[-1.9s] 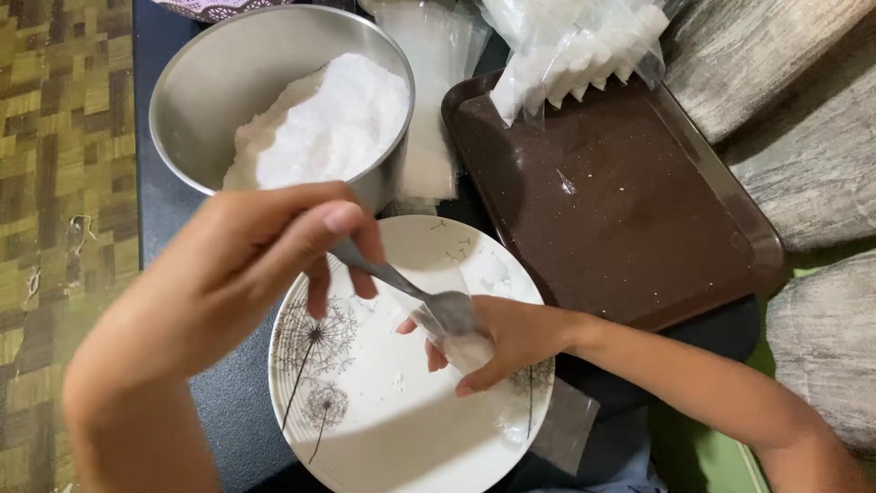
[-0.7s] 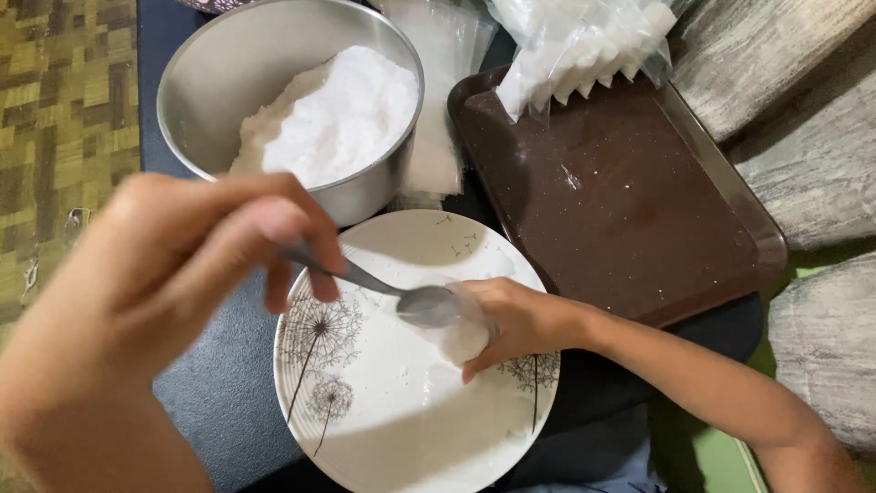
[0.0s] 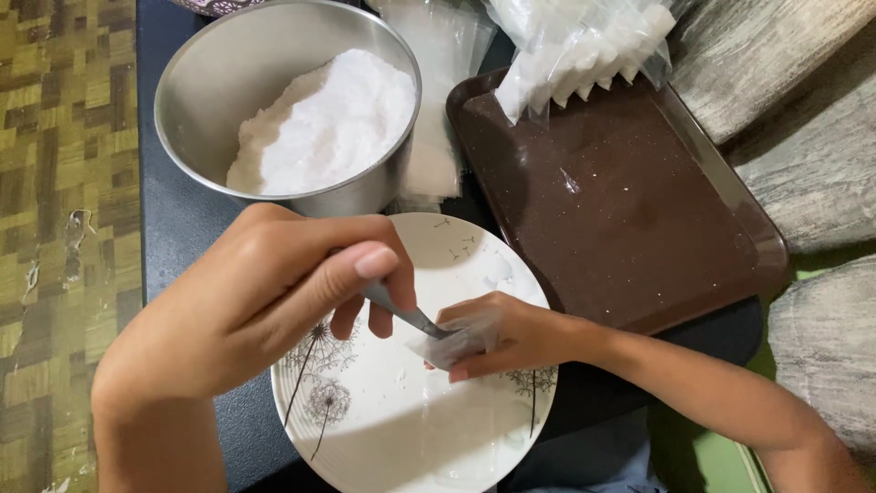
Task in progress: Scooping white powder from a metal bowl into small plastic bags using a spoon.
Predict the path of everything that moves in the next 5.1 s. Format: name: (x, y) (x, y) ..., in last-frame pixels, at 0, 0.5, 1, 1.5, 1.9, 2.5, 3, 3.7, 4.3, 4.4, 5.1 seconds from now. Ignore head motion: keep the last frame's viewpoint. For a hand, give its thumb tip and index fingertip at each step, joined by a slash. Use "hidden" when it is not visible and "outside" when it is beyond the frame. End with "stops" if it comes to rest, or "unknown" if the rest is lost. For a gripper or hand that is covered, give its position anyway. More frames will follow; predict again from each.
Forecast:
metal spoon: (411, 315) (331, 268) (159, 110) (194, 124) (167, 108) (255, 181) (340, 236) (394, 275) (173, 64) (185, 83) (185, 122)
small clear plastic bag: (460, 341) (465, 342) (470, 351) (480, 359) (478, 352) (474, 341) (475, 338) (478, 344) (473, 336) stops
left hand: (381, 254)/(406, 314) (197, 158)/(287, 238) outside/(82, 87) (27, 30)/(119, 87) outside/(54, 85) (89, 35)/(149, 117) (215, 87)/(266, 179) (347, 219)/(380, 263) (9, 42)/(103, 55) (56, 40)/(120, 58) (16, 51)/(106, 88)
right hand: (451, 379)/(433, 364) (465, 406)/(418, 353) (468, 409)/(412, 353) (483, 412)/(476, 382) (488, 412)/(441, 371) (473, 393)/(436, 356) (472, 377)/(445, 366) (481, 346)/(431, 352) (472, 387)/(434, 355) stops

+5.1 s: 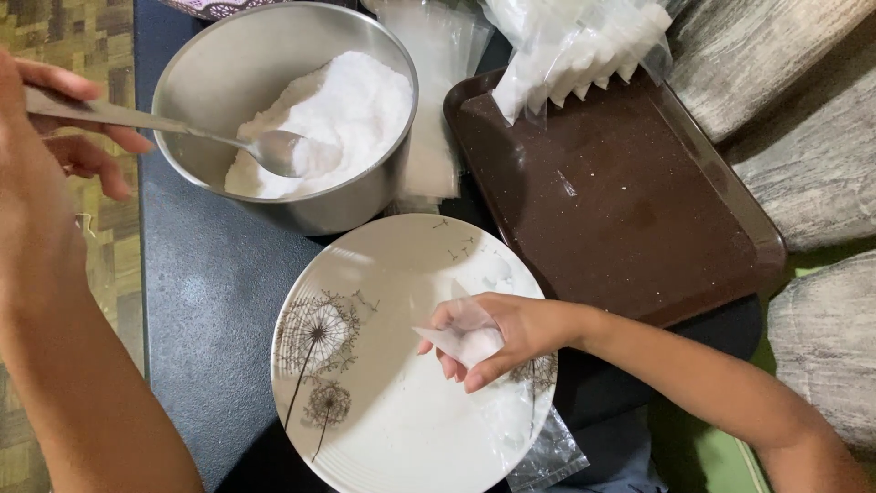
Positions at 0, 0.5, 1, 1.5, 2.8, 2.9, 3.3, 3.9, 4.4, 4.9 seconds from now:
metal spoon: (178, 127) (200, 138) (308, 222) (406, 278) (170, 94) (162, 99) (201, 124) (198, 116) (245, 169) (362, 245)
left hand: (7, 59)/(98, 95) (9, 57)/(85, 100) (169, 74)/(234, 165) (373, 200)/(403, 266) outside/(36, 62) outside/(59, 71) (21, 38)/(130, 99) (7, 55)/(87, 88) (78, 37)/(143, 116) (273, 123)/(321, 209)
right hand: (465, 390)/(433, 355) (461, 384)/(428, 355) (464, 379)/(425, 351) (466, 367)/(427, 349) stops

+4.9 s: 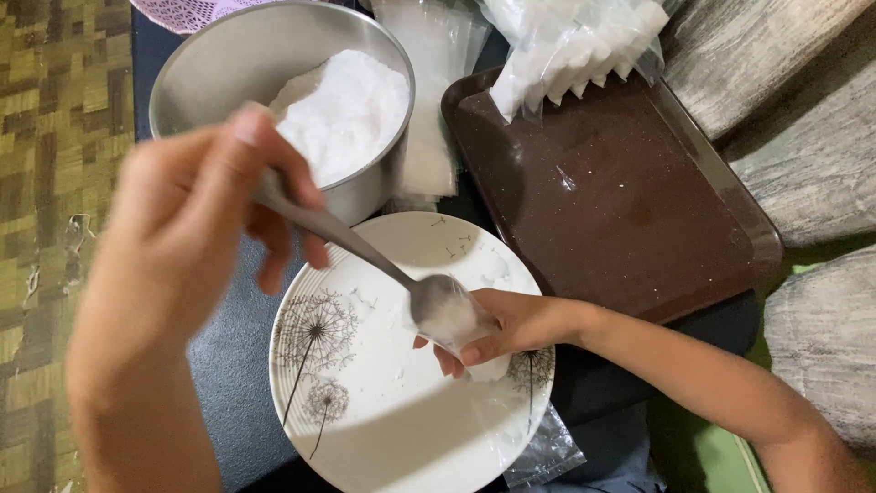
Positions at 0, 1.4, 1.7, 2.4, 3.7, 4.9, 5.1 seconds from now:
metal spoon: (356, 245) hidden (86, 133) (108, 150) (128, 175) (113, 177) (109, 176)
small clear plastic bag: (463, 329) hidden (540, 67) (520, 75) (496, 82) stops
right hand: (465, 361)/(424, 353) outside outside outside (439, 193)/(441, 163) (441, 181)/(438, 172) (440, 174)/(437, 163)

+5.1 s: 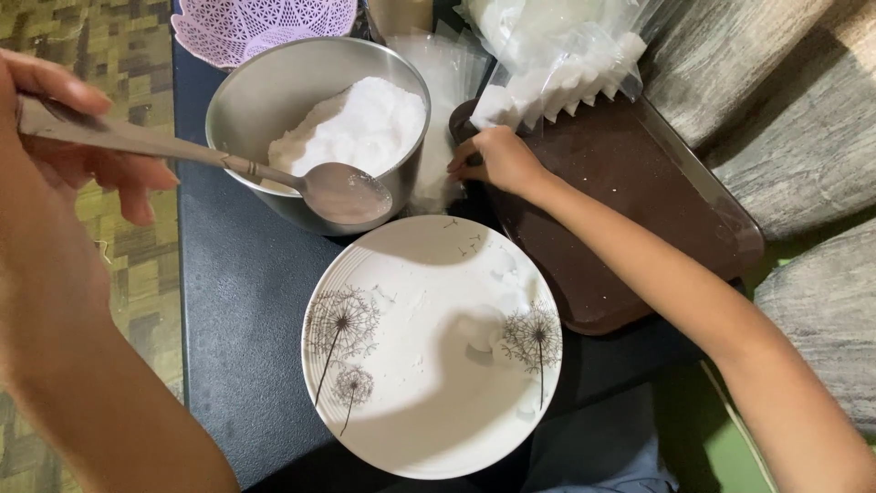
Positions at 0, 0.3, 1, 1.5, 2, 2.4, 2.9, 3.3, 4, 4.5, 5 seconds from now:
metal spoon: (219, 159) (215, 156) (200, 149) (228, 145) (268, 150) (319, 172) (391, 194) (411, 189) (230, 73) (251, 126) (244, 120)
small clear plastic bag: hidden (454, 140) (495, 131) (560, 249) (538, 270) (519, 283) (541, 307) (522, 316) (517, 347) (514, 355) (522, 346)
left hand: outside/(92, 106) outside/(90, 98) outside/(63, 97) outside/(58, 88) (7, 50)/(130, 98) (132, 64)/(243, 117) (291, 97)/(349, 150) (351, 108)/(386, 158) (92, 45)/(156, 58) (146, 48)/(217, 108) (122, 70)/(188, 100)
right hand: (452, 180)/(450, 171) (460, 146)/(459, 144) (504, 31)/(492, 31) (501, 192)/(498, 188) (487, 240)/(468, 231) (480, 226)/(462, 239) (491, 214)/(412, 263) (457, 284)/(431, 261) (468, 337)/(437, 308) (476, 357)/(431, 324) (479, 332)/(433, 304)

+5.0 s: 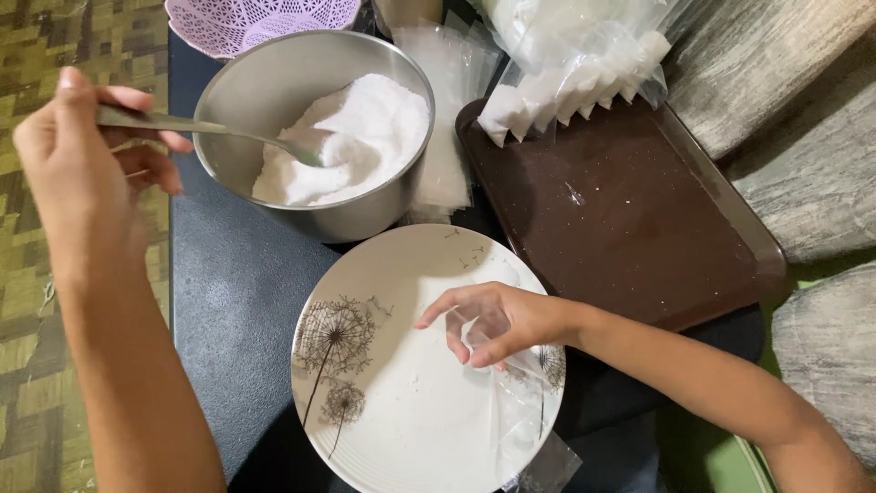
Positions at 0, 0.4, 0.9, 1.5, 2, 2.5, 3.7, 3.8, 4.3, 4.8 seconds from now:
metal spoon: (219, 129) (254, 148) (349, 208) (391, 225) (390, 224) (238, 101) (227, 135) (227, 134) (335, 191) (395, 226)
small clear plastic bag: (515, 383) (512, 382) (518, 379) (519, 359) (522, 357) (522, 359) (522, 361) (521, 361) (522, 362) (523, 354)
left hand: (75, 74)/(154, 107) (104, 74)/(172, 114) (254, 100)/(304, 165) (317, 134)/(361, 198) (308, 146)/(355, 197) (59, 58)/(151, 84) (63, 75)/(145, 109) (60, 77)/(137, 108) (217, 82)/(274, 145) (328, 123)/(364, 193)
right hand: (469, 367)/(423, 330) (477, 362)/(422, 326) (495, 347)/(431, 317) (491, 257)/(434, 320) (492, 251)/(434, 316) (491, 252)/(430, 317) (490, 254)/(432, 321) stops

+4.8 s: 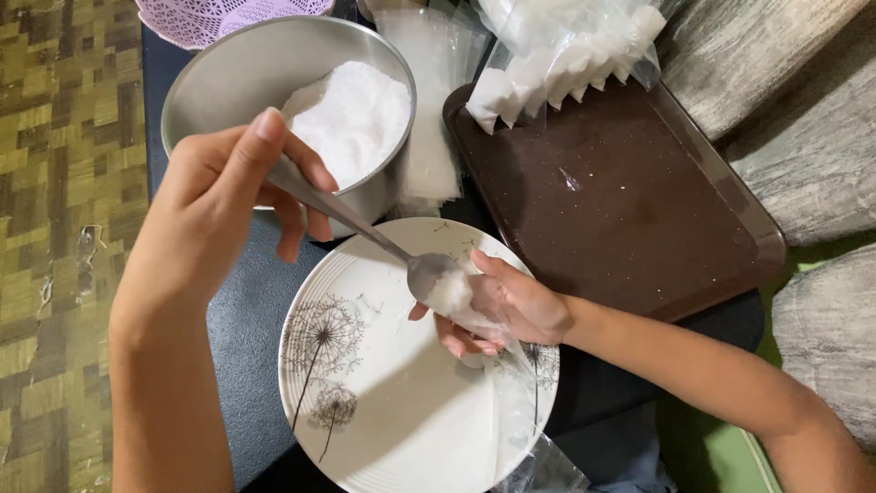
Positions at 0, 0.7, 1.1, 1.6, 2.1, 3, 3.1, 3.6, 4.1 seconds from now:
metal spoon: (363, 227) (400, 265) (429, 294) (288, 170) (176, 117) (174, 140) (169, 137) (244, 174) (367, 228)
small clear plastic bag: (509, 353) (508, 353) (514, 353) (512, 354) (511, 356) (511, 361) (511, 359) (514, 366) (520, 368)
left hand: (278, 118)/(329, 192) (349, 209)/(394, 251) (400, 260)/(438, 297) (106, 68)/(210, 130) (10, 70)/(102, 93) outside/(84, 113) outside/(70, 110) (61, 58)/(141, 120) (274, 111)/(318, 183)
right hand: (475, 250)/(415, 325) (474, 253)/(417, 326) (473, 254)/(417, 324) (468, 256)/(414, 328) (471, 258)/(416, 331) (466, 351)/(419, 339) (467, 349)/(420, 337) (475, 344)/(421, 335) (479, 338)/(422, 332)

